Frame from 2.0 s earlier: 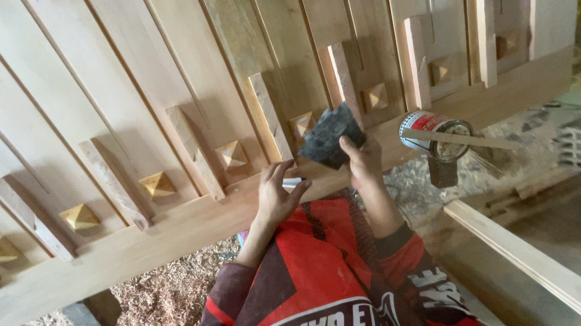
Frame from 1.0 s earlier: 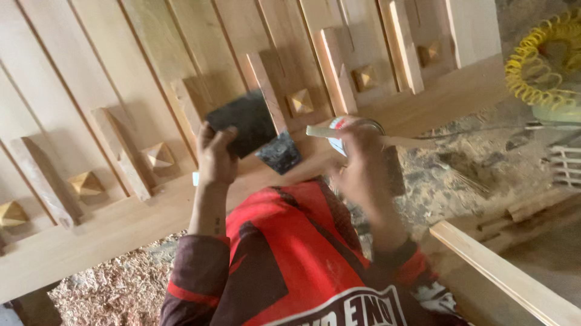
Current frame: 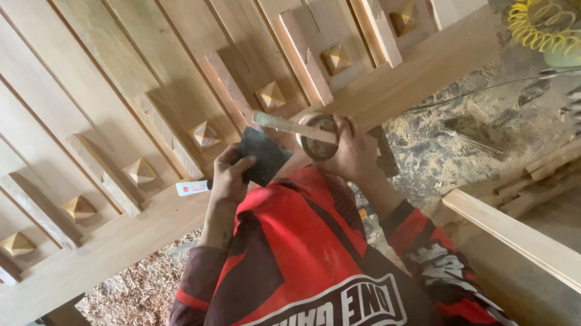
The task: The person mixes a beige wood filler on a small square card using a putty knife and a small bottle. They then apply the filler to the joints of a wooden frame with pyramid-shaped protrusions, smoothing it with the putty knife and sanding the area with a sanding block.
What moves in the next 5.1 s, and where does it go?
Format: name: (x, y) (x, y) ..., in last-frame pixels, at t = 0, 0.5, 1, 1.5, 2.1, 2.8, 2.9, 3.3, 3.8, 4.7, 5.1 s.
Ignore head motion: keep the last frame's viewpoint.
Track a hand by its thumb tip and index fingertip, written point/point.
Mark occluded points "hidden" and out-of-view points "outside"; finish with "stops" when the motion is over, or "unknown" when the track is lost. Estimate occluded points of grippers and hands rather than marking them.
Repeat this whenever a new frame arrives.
large dark square mixing card: (262, 157) (257, 160) (268, 168) (264, 169) (251, 172) (234, 190) (233, 190) (230, 187) (242, 166) (269, 147) (279, 166)
white and red filler can: (318, 135) (296, 152) (303, 147) stops
round metal can lid: (320, 137) (299, 155) (313, 150) (327, 101) stops
long wooden stirring stick: (313, 133) (288, 147) (341, 105) (366, 74) (377, 157) (371, 162) (368, 165) (353, 172) (356, 177) (370, 186) (357, 191)
left hand: (253, 159)/(252, 145) (248, 159)/(245, 148) (259, 169)/(260, 152) (254, 173)/(248, 164) (237, 171)/(239, 158) (221, 193)/(228, 172) (221, 192)/(228, 171) (217, 188)/(224, 171) (221, 161)/(232, 152) (254, 133)/(264, 134) (258, 155)/(268, 157)
right hand: (309, 161)/(333, 115) (290, 176)/(316, 133) (333, 134)/(334, 135) (351, 104)/(356, 99) (373, 160)/(368, 151) (347, 161)/(345, 159) (343, 162)/(343, 157) (342, 175)/(343, 166) (359, 186)/(360, 172) (374, 198)/(375, 184) (358, 198)/(357, 187)

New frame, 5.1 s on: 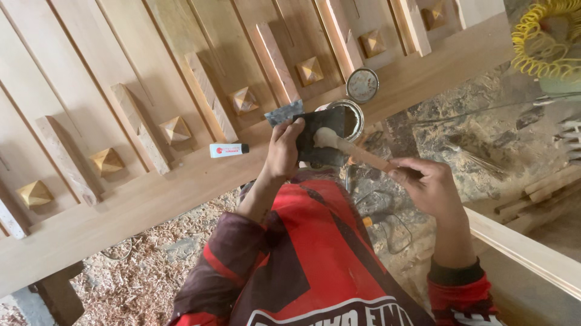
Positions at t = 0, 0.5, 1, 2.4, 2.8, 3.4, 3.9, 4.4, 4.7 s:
large dark square mixing card: (320, 137) (310, 129) (309, 126) (303, 123) (245, 141) (199, 175) (201, 168) (174, 156) (177, 160)
small white hardener tube: (225, 150) (225, 150) (225, 150) (225, 150) (225, 150) (225, 150) (213, 174) (192, 222) (201, 222)
small black tube cap: (245, 149) (245, 149) (245, 149) (245, 149) (245, 149) (245, 149) (223, 166) (171, 210) (179, 213)
long wooden stirring stick: (390, 167) (392, 152) (399, 140) (413, 107) (427, 125) (390, 134) stops
left hand: (302, 124)/(308, 128) (290, 115)/(301, 121) (289, 113)/(301, 119) (284, 113)/(295, 111) (218, 145)/(228, 134) (179, 186)/(187, 170) (180, 174)/(189, 160) (156, 167)/(163, 152) (158, 167)/(171, 156)
right hand: (393, 172)/(391, 162) (393, 159)/(388, 147) (398, 140)/(395, 131) (404, 115)/(404, 104) (418, 128)/(405, 115) (265, 144)/(265, 127) (233, 173)/(241, 160) (202, 194)/(197, 184) (205, 192)/(206, 192)

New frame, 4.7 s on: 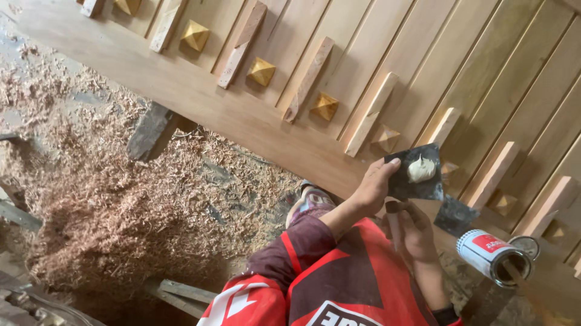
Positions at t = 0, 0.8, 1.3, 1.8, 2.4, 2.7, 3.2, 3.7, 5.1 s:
large dark square mixing card: (416, 173) (446, 188) (449, 181) (442, 188) (430, 188) (423, 189) (422, 191) (393, 169) (514, 232)
small white hardener tube: (396, 228) (421, 225) (438, 223) (424, 227) (416, 228) (415, 231) (416, 232) (419, 230) (569, 266)
small black tube cap: (392, 207) (420, 216) (432, 216) (420, 220) hidden hidden hidden hidden hidden
left hand: (397, 162)/(409, 165) (425, 172)/(435, 177) (426, 166)/(440, 170) (422, 173)/(436, 176) (412, 174)/(421, 180) (407, 173)/(413, 179) (407, 176)/(412, 181) (379, 160)/(383, 158) (499, 222)/(486, 234)
right hand: (403, 208)/(391, 204) (425, 217)/(411, 227) (437, 232)/(433, 219) (417, 235)/(415, 220) (408, 232)/(404, 221) (405, 233)/(410, 222) (412, 233)/(404, 224) (413, 227)/(411, 228) (557, 262)/(565, 251)

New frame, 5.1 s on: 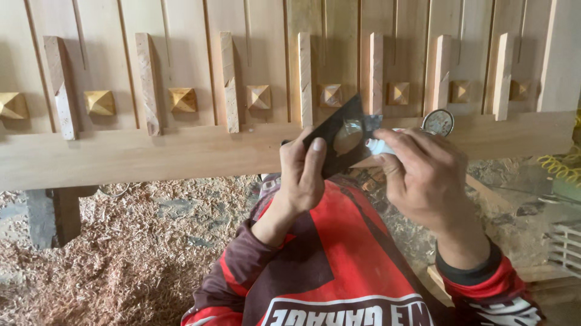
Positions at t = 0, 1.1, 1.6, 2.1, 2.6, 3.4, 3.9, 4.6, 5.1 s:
large dark square mixing card: (340, 138) (341, 143) (339, 144) (282, 120) (261, 135) (317, 143) (341, 156) (338, 151) (332, 151)
small white hardener tube: (381, 147) (381, 147) (380, 145) (351, 134) (323, 140) hidden hidden hidden hidden
long wooden stirring stick: (481, 188) (481, 188) (481, 188) (481, 188) (481, 188) (449, 191) (447, 215) (447, 219) (442, 214)
left hand: (318, 137)/(324, 152) (320, 142)/(324, 159) (318, 142)/(329, 157) (247, 123)/(259, 113) (232, 136)/(242, 127) (295, 129)/(310, 127) (318, 143)/(333, 138) (315, 137)/(328, 136) (309, 141)/(322, 140)
right hand: (376, 147)/(378, 132) (372, 154)/(370, 137) (369, 151)/(369, 137) (343, 142)/(346, 125) (324, 143)/(334, 127) (424, 192)/(418, 186) (412, 211)/(414, 184) (420, 213)/(419, 188) (427, 208)/(421, 185)

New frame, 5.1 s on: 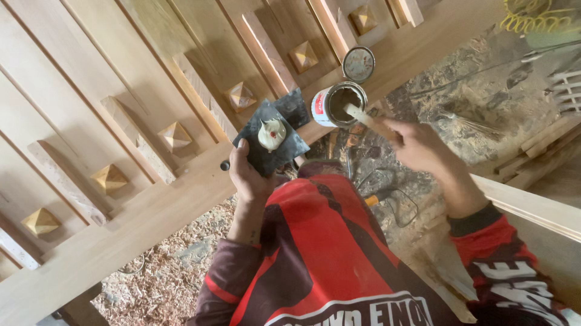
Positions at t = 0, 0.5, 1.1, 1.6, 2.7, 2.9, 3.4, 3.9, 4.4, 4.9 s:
large dark square mixing card: (271, 139) (262, 139) (251, 137) (249, 133) (238, 141) (219, 157) (97, 218) (112, 219) (111, 221) (160, 168)
small white hardener tube: hidden hidden hidden hidden (276, 117) (276, 117) (269, 108) (231, 144) (248, 150) (428, 34)
long wooden stirring stick: (404, 143) (411, 152) (389, 163) (397, 117) (387, 59) stops
left hand: (242, 144)/(255, 134) (232, 146)/(245, 135) (221, 143)/(239, 130) (219, 141)/(235, 127) (212, 157)/(221, 138) (193, 173)/(197, 148) (64, 243)/(68, 210) (83, 240)/(92, 212) (83, 235)/(91, 209) (133, 183)/(142, 163)
right hand: (395, 138)/(379, 118) (394, 153)/(381, 136) (379, 162)/(370, 142) (387, 120)/(388, 113) (421, 71)/(430, 56) (309, 129)/(307, 123) (266, 114)/(275, 91) (227, 154)/(227, 135) (238, 154)/(242, 145) (408, 35)/(417, 31)

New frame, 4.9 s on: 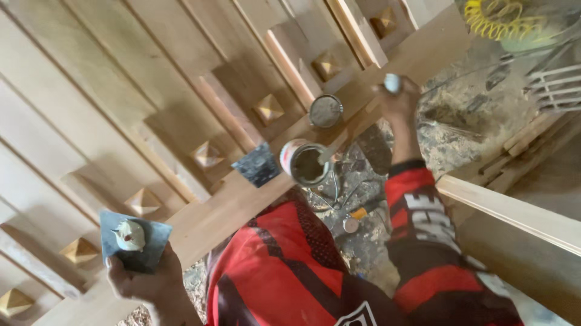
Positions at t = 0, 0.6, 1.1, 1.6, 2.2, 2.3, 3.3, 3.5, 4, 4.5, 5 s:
large dark square mixing card: (133, 241) (164, 225) (169, 212) (143, 247) outside outside (129, 290) (123, 311) outside outside outside
small dark putty scraper: (257, 165) (257, 165) (257, 165) (257, 165) (251, 156) (249, 158) (243, 248) (218, 256) outside outside outside
small white hardener tube: (392, 83) (388, 66) (388, 70) (388, 70) (388, 70) (388, 70) (388, 70) (388, 70) (388, 70) (388, 70) hidden
left hand: (106, 264)/(115, 239) (143, 246)/(139, 218) (148, 233)/(143, 204) (118, 275)/(115, 243) outside/(90, 307) outside/(87, 305) (114, 314)/(116, 296) outside/(108, 315) outside outside outside
right hand: (373, 85)/(382, 81) (375, 70)/(386, 62) (419, 65)/(430, 60) (245, 225)/(244, 214) (234, 171)/(279, 149) (240, 172)/(278, 155) (250, 238)/(240, 227) (224, 245)/(221, 231) (120, 319)/(109, 293) outside outside

